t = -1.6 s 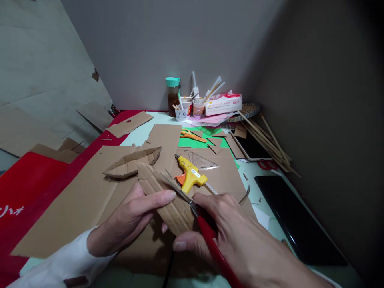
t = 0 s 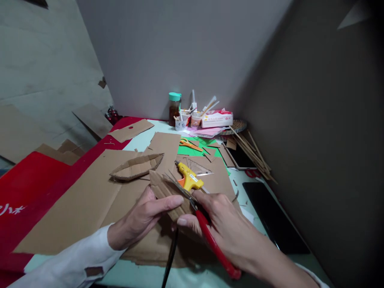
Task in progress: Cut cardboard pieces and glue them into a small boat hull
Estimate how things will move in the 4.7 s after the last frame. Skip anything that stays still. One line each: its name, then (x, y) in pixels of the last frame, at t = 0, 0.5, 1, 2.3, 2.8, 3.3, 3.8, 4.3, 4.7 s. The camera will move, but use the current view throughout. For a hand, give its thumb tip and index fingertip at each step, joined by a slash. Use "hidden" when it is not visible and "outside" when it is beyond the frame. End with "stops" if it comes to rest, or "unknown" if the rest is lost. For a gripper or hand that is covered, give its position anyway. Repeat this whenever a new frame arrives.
red-handled scissors: (200, 216) outside outside (224, 171) stops
leaf-shaped cardboard piece with blue print: (169, 197) (162, 200) (152, 188) (144, 182) (142, 202) (137, 194) (138, 164) (141, 163) (140, 169)
thin cardboard offcut strip: hidden (249, 276) (249, 276) outside hidden hidden hidden hidden hidden
left hand: (183, 197)/(186, 192) (174, 191)/(179, 192) (168, 179)/(171, 170) (148, 164)/(164, 166) (140, 165)/(166, 181) (121, 186)/(121, 184) (125, 164)/(125, 166) (129, 167)/(132, 161) (131, 171)/(133, 165)
right hand: (177, 215)/(195, 221) outside/(238, 273) (300, 285)/(287, 255) outside/(240, 260) (215, 261)/(204, 232) (160, 186)/(155, 190) (151, 154)/(154, 156) (153, 158)/(151, 152) (151, 163)/(154, 162)

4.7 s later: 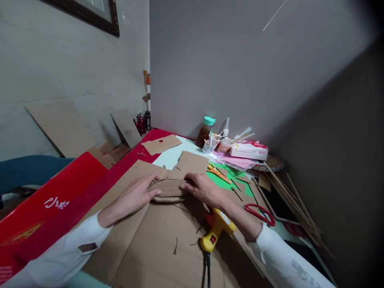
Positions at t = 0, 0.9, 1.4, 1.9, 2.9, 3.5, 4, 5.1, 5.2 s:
leaf-shaped cardboard piece with blue print: (168, 188) (242, 161) (243, 168) (241, 174) (229, 163) (262, 217) (286, 221) (273, 189) (275, 187)
cardboard boat hull: (167, 197) hidden hidden (333, 192) (302, 178) hidden hidden hidden hidden
left hand: (161, 189)/(162, 181) (255, 146)/(224, 121) (259, 151)/(237, 125) (252, 154)/(238, 137) unknown
right hand: (180, 185)/(182, 183) (260, 173)/(247, 165) (252, 180)/(242, 168) (243, 183)/(244, 181) (235, 184)/(231, 189) (292, 187)/(279, 174) (322, 175)/(309, 166) (277, 179)/(287, 152) (277, 181)/(294, 149)

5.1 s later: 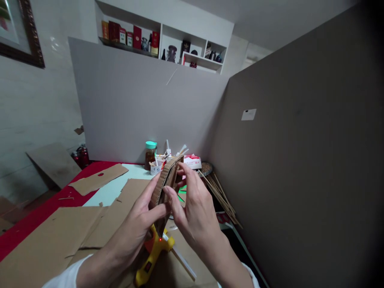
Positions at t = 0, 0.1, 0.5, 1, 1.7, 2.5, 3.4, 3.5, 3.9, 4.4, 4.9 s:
leaf-shaped cardboard piece with blue print: (169, 194) (170, 193) (173, 188) (168, 188) (166, 195) (174, 212) (177, 193) (175, 188) (160, 187) (151, 197) (149, 205)
cardboard boat hull: (162, 192) (162, 190) (161, 190) (163, 189) (165, 199) (174, 215) (177, 195) (175, 189) (159, 188) (150, 199) (149, 210)
left hand: (174, 204)/(170, 167) (174, 203)/(170, 167) (171, 190)/(169, 167) (175, 190)/(171, 170) (179, 202)/(171, 177) (189, 217)/(186, 210) (179, 204)/(172, 194) (174, 197)/(166, 184) (153, 177)/(150, 173) (150, 174)/(150, 176) (150, 173)/(155, 169)
right hand: (169, 186)/(175, 165) (169, 187)/(176, 162) (180, 190)/(176, 167) (174, 185)/(177, 172) (170, 187)/(175, 164) (174, 184)/(174, 179) (182, 177)/(184, 171) (182, 176)/(189, 169) (168, 191)/(176, 183) (151, 205)/(159, 198) (143, 205)/(145, 193)

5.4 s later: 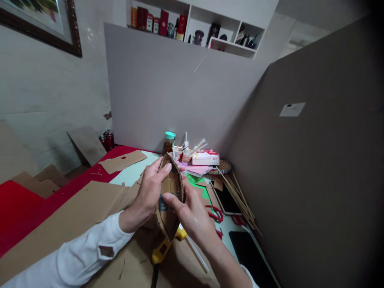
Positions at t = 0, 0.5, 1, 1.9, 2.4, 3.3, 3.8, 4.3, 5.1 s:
leaf-shaped cardboard piece with blue print: (170, 196) (170, 194) (168, 187) (178, 186) (173, 179) (174, 187) (182, 210) (184, 218) (189, 230)
cardboard boat hull: (169, 199) (169, 197) (168, 191) (178, 189) (172, 182) (173, 190) (182, 214) (184, 221) (188, 233)
left hand: (175, 163)/(178, 161) (176, 161)/(179, 162) (171, 164)/(175, 169) (181, 166)/(184, 158) (174, 167)/(172, 156) (186, 178)/(182, 162) (198, 200)/(198, 180) (185, 231)/(181, 225) (188, 261)/(185, 245)
right hand: (164, 193)/(165, 180) (165, 194)/(166, 181) (165, 197)/(172, 174) (174, 185)/(173, 169) (167, 194)/(167, 182) (188, 177)/(190, 186) (196, 178)/(185, 176) (204, 189)/(194, 188) (203, 195)/(194, 195)

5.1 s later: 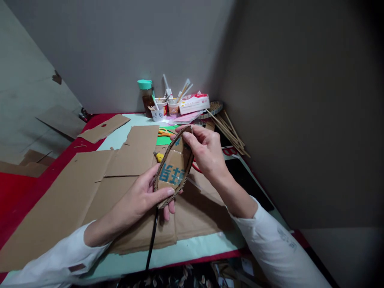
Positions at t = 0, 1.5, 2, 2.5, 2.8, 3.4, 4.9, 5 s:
red-handled scissors: (197, 167) (197, 167) (197, 167) (197, 167) (197, 167) hidden (206, 140) (193, 152)
leaf-shaped cardboard piece with blue print: (175, 166) (165, 192) (133, 158) (132, 163) (126, 173) (157, 148) (94, 150) (96, 153)
cardboard boat hull: (175, 168) (165, 194) (128, 159) (126, 163) (108, 185) (117, 182) (91, 205) (91, 205)
left hand: (178, 187)/(176, 178) (170, 177)/(173, 173) (130, 152)/(134, 140) (129, 165)/(123, 145) (119, 179)/(120, 164) (107, 167)/(106, 158) (102, 149)/(94, 166) (107, 154)/(93, 169)
right hand: (184, 132)/(175, 135) (160, 148)/(152, 148) (157, 162)/(149, 161) (151, 176)/(146, 165) (150, 180)/(147, 187) (168, 150)/(171, 149) (194, 146)/(195, 134) (180, 159)/(181, 144)

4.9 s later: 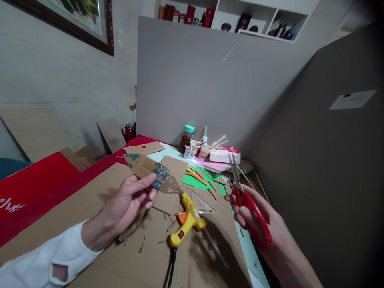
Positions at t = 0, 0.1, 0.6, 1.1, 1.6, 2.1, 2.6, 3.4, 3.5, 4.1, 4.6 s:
red-handled scissors: (245, 202) (232, 211) (201, 247) (200, 252) (199, 258) (196, 259) (198, 255) (197, 253) (197, 252) (187, 254) (186, 255)
leaf-shaped cardboard piece with blue print: (153, 174) (154, 177) (157, 182) (161, 186) (154, 184) (155, 185) (157, 187) (158, 188) (157, 187) (158, 195) (160, 197)
left hand: (161, 176)/(145, 187) (163, 182)/(143, 189) (168, 189)/(146, 197) (173, 197)/(164, 202) (171, 198)/(158, 213) (173, 200)/(164, 213) (176, 202)/(171, 221) (175, 199)/(170, 219) (175, 199)/(170, 223) (175, 198)/(168, 213) (176, 203)/(172, 213)
right hand: (233, 204)/(232, 190) (223, 215)/(218, 195) (186, 269)/(188, 224) (186, 266)/(190, 236) (185, 251)/(182, 242) (185, 245)/(181, 241) (182, 265)/(183, 238) (181, 253)/(188, 257) (182, 251)/(187, 257) (174, 256)/(185, 256) (174, 256)/(180, 256)

